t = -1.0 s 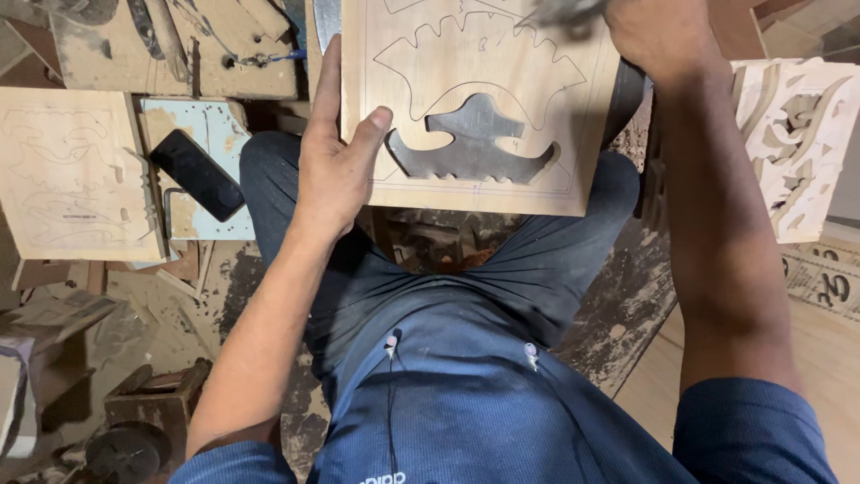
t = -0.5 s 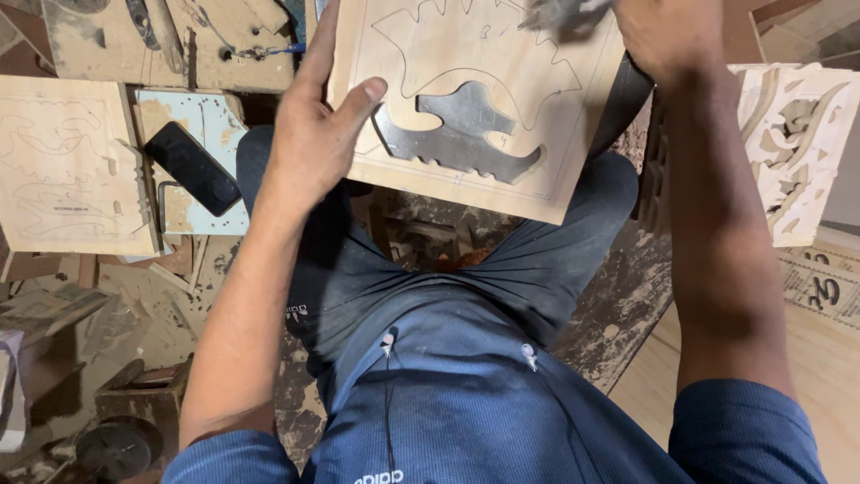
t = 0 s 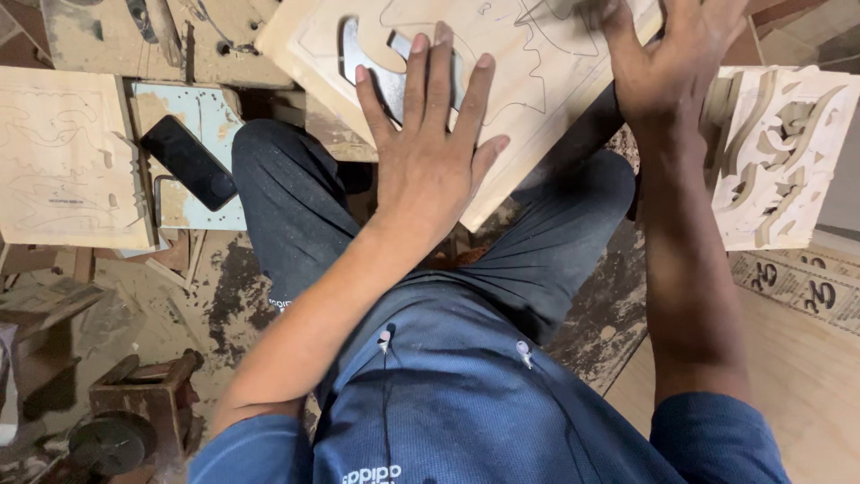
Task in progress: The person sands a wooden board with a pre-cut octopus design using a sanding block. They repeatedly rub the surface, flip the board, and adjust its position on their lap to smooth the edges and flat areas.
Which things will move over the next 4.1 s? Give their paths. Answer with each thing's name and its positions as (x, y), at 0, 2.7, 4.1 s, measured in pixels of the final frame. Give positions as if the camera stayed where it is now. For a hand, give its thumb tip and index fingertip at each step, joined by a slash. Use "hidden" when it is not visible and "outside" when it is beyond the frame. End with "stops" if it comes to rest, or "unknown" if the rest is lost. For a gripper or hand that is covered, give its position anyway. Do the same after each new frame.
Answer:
wooden board with octopus pattern: (497, 60) (532, 58) (504, 38)
left hand: (499, 124)/(474, 41) (491, 51)/outside (516, 155)/(490, 49)
right hand: (610, 15)/outside (577, 184)/(610, 154) (526, 113)/(584, 63)

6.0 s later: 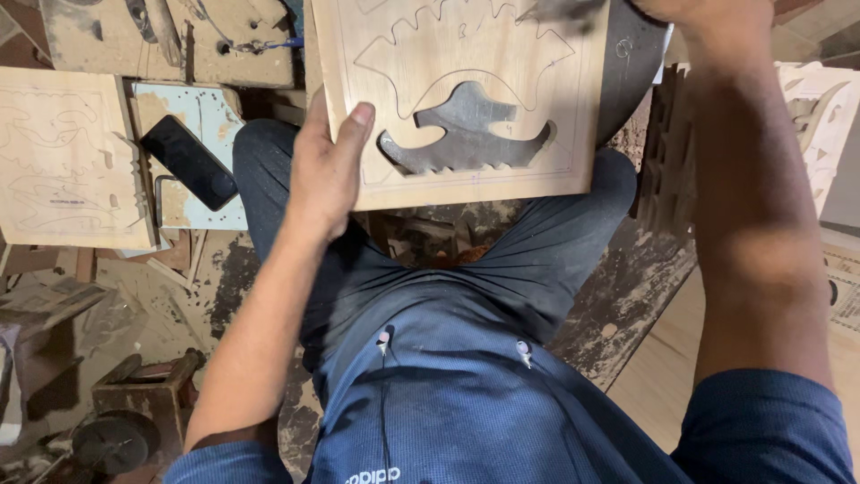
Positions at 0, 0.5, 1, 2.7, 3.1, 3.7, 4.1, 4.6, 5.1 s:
wooden board with octopus pattern: (464, 65) (446, 56) (479, 33) (550, 49) (540, 42) (514, 36) (488, 32) (499, 37) (439, 44)
left hand: (365, 110)/(354, 77) (482, 157)/(454, 85) (500, 162)/(470, 71) unknown

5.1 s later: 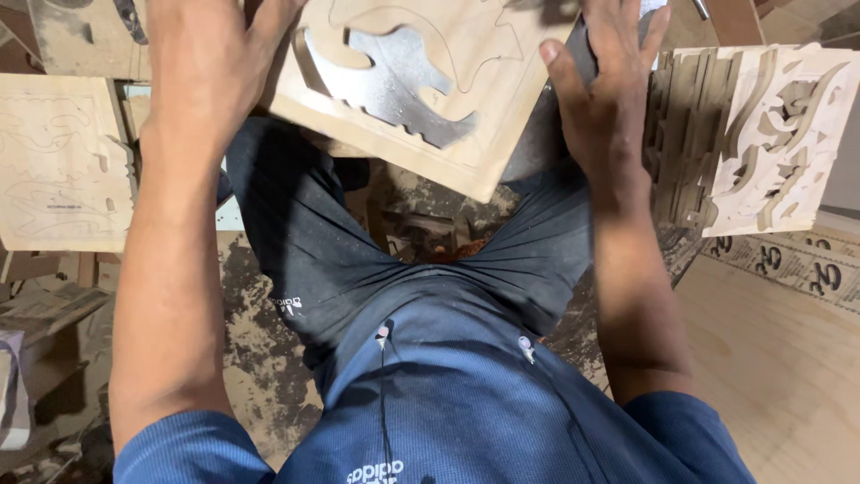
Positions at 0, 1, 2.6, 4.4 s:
wooden board with octopus pattern: (430, 40) (437, 72) (480, 14) (554, 40)
right hand: (548, 47)/outside outside unknown

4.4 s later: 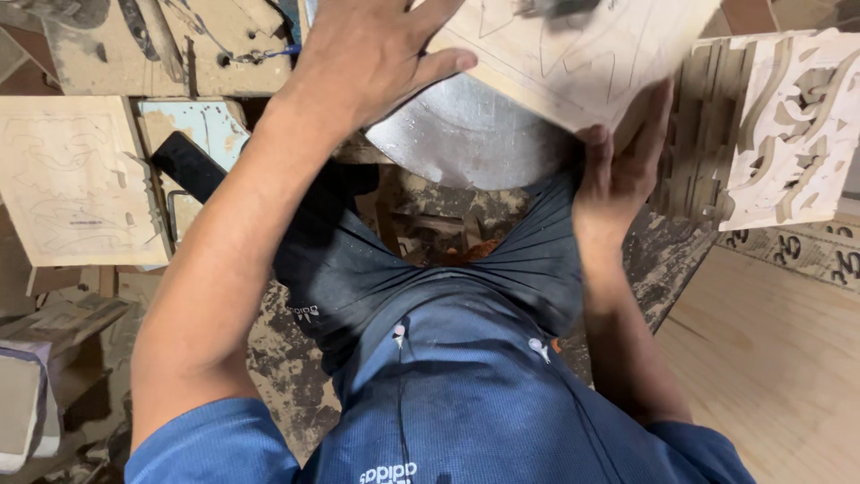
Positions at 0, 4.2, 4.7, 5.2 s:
wooden board with octopus pattern: (551, 27) (433, 72) (466, 107) (462, 93)
left hand: (459, 68)/outside outside (331, 123)/(336, 112) (323, 105)/(330, 98)
right hand: (602, 131)/(667, 91) (565, 17)/(566, 13) (600, 3)/outside outside

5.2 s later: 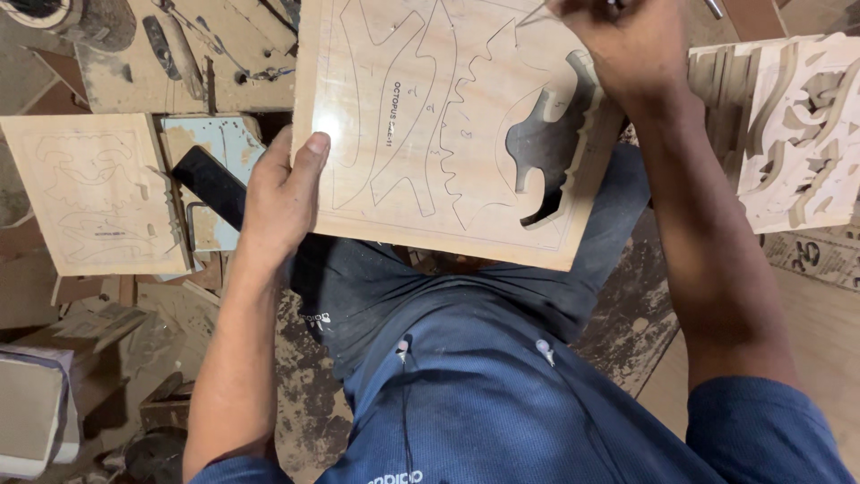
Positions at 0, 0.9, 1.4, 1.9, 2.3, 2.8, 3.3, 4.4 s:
wooden board with octopus pattern: (454, 121) (428, 113) (425, 115) (441, 94) (442, 110) (450, 91) (436, 85) (467, 110)
toothed curved wooden cutout: hidden hidden hidden (453, 114) (473, 127) (463, 105) (480, 122) (100, 160)
left hand: (319, 138)/(327, 129) (479, 140)/(455, 47) (481, 141)/(464, 50) (249, 126)/(263, 114) (212, 123)/(253, 124) (264, 149)/(305, 150) (433, 190)/(408, 156) (92, 137)/(64, 144)
right hand: (560, 5)/outside (554, 2)/outside outside (581, 173)/(517, 175) (567, 211)/(523, 192) (545, 218)/(511, 194) (566, 213)/(523, 187) (645, 296)/(623, 243)

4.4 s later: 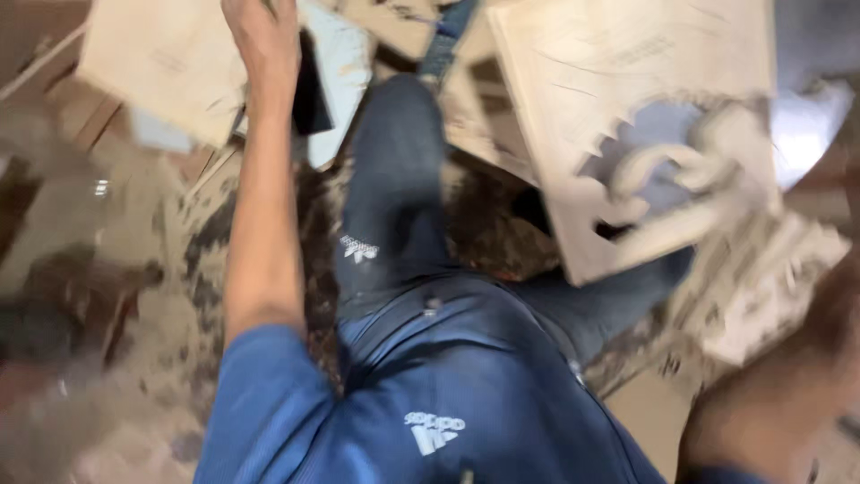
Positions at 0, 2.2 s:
wooden board with octopus pattern: (638, 121) (662, 158)
toothed curved wooden cutout: (269, 7) (428, 100)
left hand: outside (616, 91)/outside
right hand: (721, 327)/(714, 280) (818, 151)/(799, 128)

